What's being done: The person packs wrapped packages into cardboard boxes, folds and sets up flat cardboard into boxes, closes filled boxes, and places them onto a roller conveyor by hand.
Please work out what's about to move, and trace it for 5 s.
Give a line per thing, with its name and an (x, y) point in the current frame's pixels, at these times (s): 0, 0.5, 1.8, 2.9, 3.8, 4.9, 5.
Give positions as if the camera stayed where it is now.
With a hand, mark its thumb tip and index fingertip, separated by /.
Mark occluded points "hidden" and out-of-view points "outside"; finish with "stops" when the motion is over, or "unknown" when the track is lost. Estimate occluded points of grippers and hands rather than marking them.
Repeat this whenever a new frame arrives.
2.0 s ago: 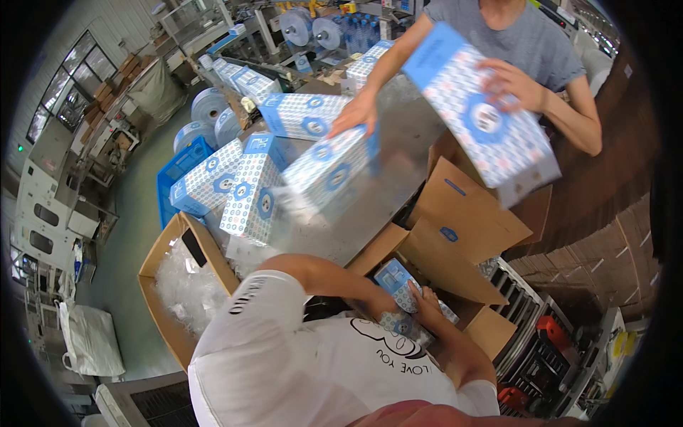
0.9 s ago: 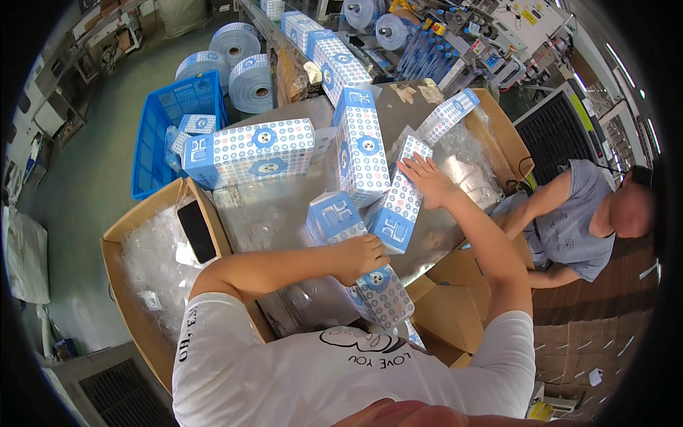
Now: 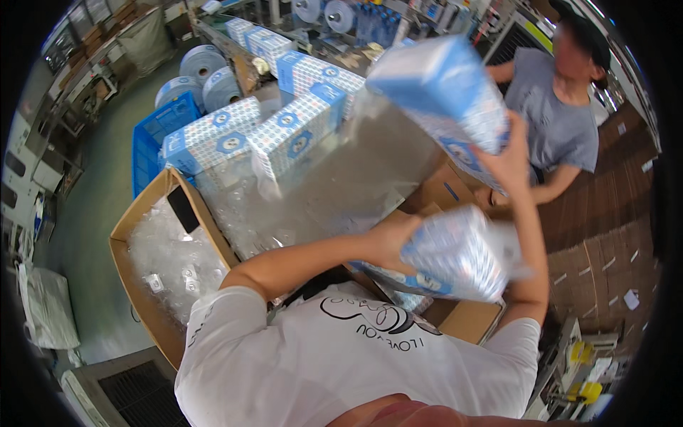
blue and white wrapped package: (443, 256) (391, 300) (385, 280) (385, 280) hidden hidden hidden
blue and white wrapped package: (448, 101) (423, 266) hidden (398, 257) (398, 257) hidden hidden
blue and white wrapped package: hidden hidden (295, 82) (295, 76) (335, 208) (401, 277) (402, 283)
blue and white wrapped package: (299, 128) (299, 128) (299, 128) (317, 155) (374, 176) (431, 259) (429, 261)
left hand: (406, 275)/(424, 230) (387, 323)/(399, 302) (259, 233)/(256, 233) (309, 106)/(295, 88) (321, 212)/(358, 198) (399, 286)/(423, 272) (398, 264)/(417, 250)
right hand: (481, 146)/(507, 113) (419, 283)/(430, 257) (388, 248)/(393, 250) (353, 169)/(352, 131) (364, 174)/(390, 140) (426, 276)/(434, 255) (426, 281)/(438, 262)

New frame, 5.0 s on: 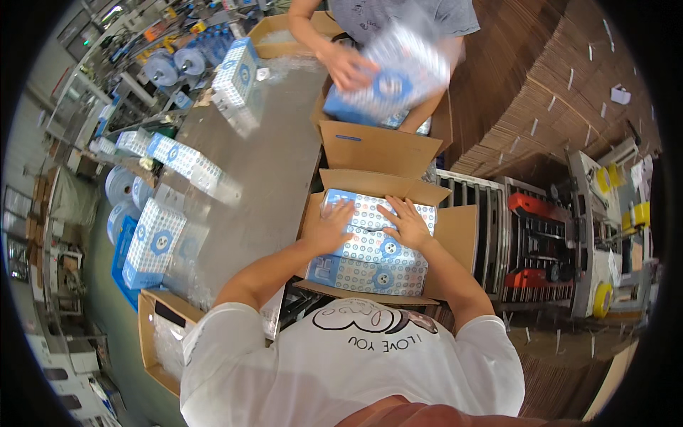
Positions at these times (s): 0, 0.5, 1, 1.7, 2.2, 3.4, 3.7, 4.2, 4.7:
brown cardboard box: (384, 240) (400, 238) (442, 237) (438, 241) (514, 228) (583, 308) (583, 308) hidden hidden
brown cardboard box: hidden hidden hidden hidden hidden hidden hidden (579, 376) (435, 209)
blue and white wrapped package: (374, 246) (394, 242) (394, 242) hidden hidden hidden hidden hidden hidden
blue and white wrapped package: (379, 211) (401, 210) (401, 210) hidden hidden hidden hidden hidden hidden
left hand: (349, 237)/(355, 213) (334, 210)/(317, 201) (418, 246)/(415, 219) (404, 221)/(395, 195) (493, 221)/(479, 198) outside (285, 426)/outside (515, 319)/(548, 230) (358, 164)/(350, 150)
right hand: (387, 231)/(384, 207) (485, 250)/(489, 255) (449, 295)/(447, 259) (474, 238)/(484, 226) (520, 217)/(529, 208) (593, 390)/(590, 394) unknown

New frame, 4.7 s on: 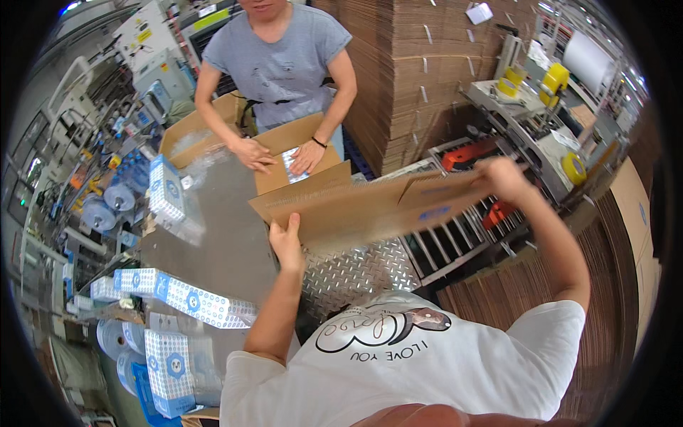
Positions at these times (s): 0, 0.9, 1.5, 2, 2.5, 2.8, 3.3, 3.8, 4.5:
brown cardboard box: (374, 208) (380, 230) (377, 234) (328, 254) (394, 233) (401, 242) (381, 268) (339, 268) (339, 268)
blue and white wrapped package: (208, 305) (208, 305) (208, 305) (208, 305) (208, 305) (208, 305) (208, 305) (206, 318) (343, 265)
blue and white wrapped package: (141, 282) (141, 282) (141, 282) (141, 282) (141, 282) (141, 282) (141, 282) (182, 274) (185, 254)
left hand: (297, 212)/(286, 207) (372, 243)/(354, 220) (372, 253)/(366, 238) (273, 262)/(260, 249) (297, 265)/(316, 259) (347, 243)/(324, 228) (322, 299)/(314, 298) (225, 325)/(229, 298) (359, 280)/(341, 255)
right hand: (477, 187)/(484, 178) (413, 225)/(417, 204) (375, 193)/(368, 148) (386, 230)/(381, 227) (458, 183)/(442, 180) (372, 291)/(368, 280) (427, 261)/(431, 245) (265, 267)/(244, 240) (278, 204)/(221, 174)

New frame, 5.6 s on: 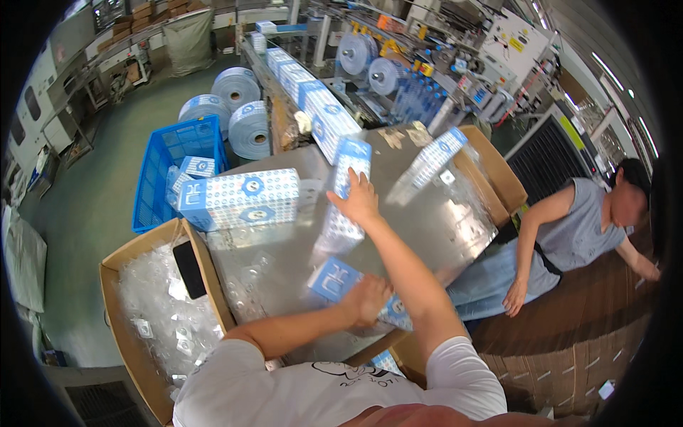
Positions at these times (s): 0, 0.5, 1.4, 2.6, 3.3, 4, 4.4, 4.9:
blue and white wrapped package: (361, 294) (345, 316) (392, 395) hidden (383, 378) stops
blue and white wrapped package: (347, 197) (389, 271) (428, 366) hidden (406, 362) stops
blue and white wrapped package: (333, 126) (333, 126) (333, 126) (333, 126) (333, 126) (317, 313) (300, 319) (352, 306)
blue and white wrapped package: (302, 88) (302, 88) (302, 88) (302, 88) (302, 88) (302, 88) (415, 224) (429, 267)
small clear plastic bag: hidden hidden hidden (235, 274) (436, 337) hidden hidden hidden
left hand: (375, 310)/(387, 286) (358, 319)/(375, 300) (371, 406)/(400, 391) (233, 276)/(234, 262) (440, 337)/(449, 322) (309, 336)/(288, 291) (277, 299)/(319, 289) (289, 311)/(301, 256)
right hand: (334, 198)/(350, 170) (397, 281)/(405, 235) (410, 369)/(416, 349) (264, 279)/(253, 265) (426, 365)/(427, 360) (422, 325)/(420, 312) (399, 232)/(426, 202) (420, 268)/(444, 228)

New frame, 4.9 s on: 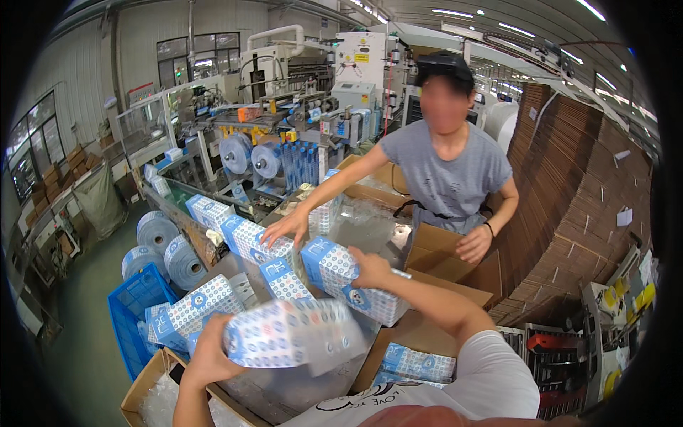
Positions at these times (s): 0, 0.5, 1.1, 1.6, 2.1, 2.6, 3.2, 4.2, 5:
brown cardboard box: (411, 358) (411, 358) (411, 358) (424, 358) (468, 364) (485, 366) (497, 362) (577, 353) (577, 353)
blue and white wrapped package: (288, 333) (416, 359) (407, 374) (417, 370) (417, 370) hidden hidden hidden hidden
blue and white wrapped package: (352, 280) (556, 258) (433, 346) (486, 353) (486, 353) (486, 353) hidden hidden hidden
left hand: (255, 361)/(239, 319) (423, 375)/(434, 348) (415, 367)/(424, 350) (385, 343)/(375, 329) (453, 393)/(459, 373) (451, 365)/(445, 350) (461, 364)/(446, 347) (449, 387)/(450, 379) (394, 394)/(390, 392)
right hand: (354, 286)/(352, 246) (553, 304)/(572, 242) (426, 358)/(423, 336) (491, 372)/(496, 373) (469, 392)/(491, 361) (508, 340)/(525, 318) (511, 349)/(513, 339) (493, 406)/(505, 392) unknown

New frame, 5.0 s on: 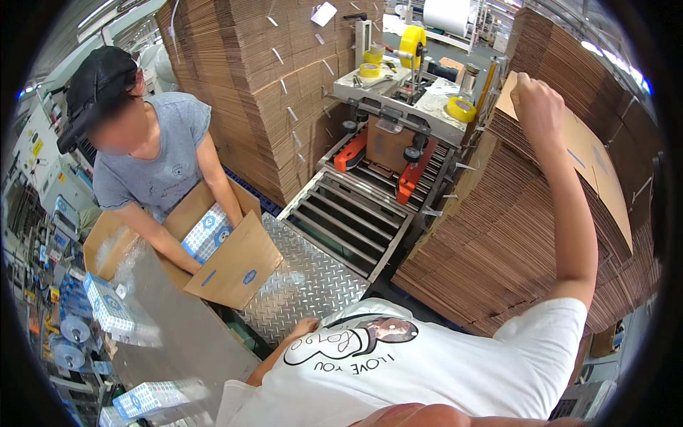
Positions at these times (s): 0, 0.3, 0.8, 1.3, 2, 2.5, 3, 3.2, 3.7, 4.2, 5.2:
brown cardboard box: (576, 155) (574, 150) (576, 149) (577, 144) (502, 132) (297, 242) (291, 267) (287, 279) (290, 265) (295, 242) (276, 272)
left hand: (319, 323)/(317, 324) (307, 323)/(307, 327) (321, 320)/(320, 320) (332, 320)/(328, 315) (372, 249)/(334, 205) (221, 290)/(216, 285) (210, 275)/(187, 307) (201, 280)/(179, 304) (209, 295)/(182, 309) (312, 260)/(286, 240) (287, 286)/(265, 269)
right hand: (521, 88)/(523, 91) (507, 125)/(517, 117) (508, 111)/(509, 113) (508, 108)/(508, 110) (425, 196)/(418, 186) (387, 159)/(386, 154) (344, 227)/(355, 226) (358, 244)/(352, 241) (334, 220)/(337, 221) (308, 221)/(299, 184) (268, 235)/(247, 211)

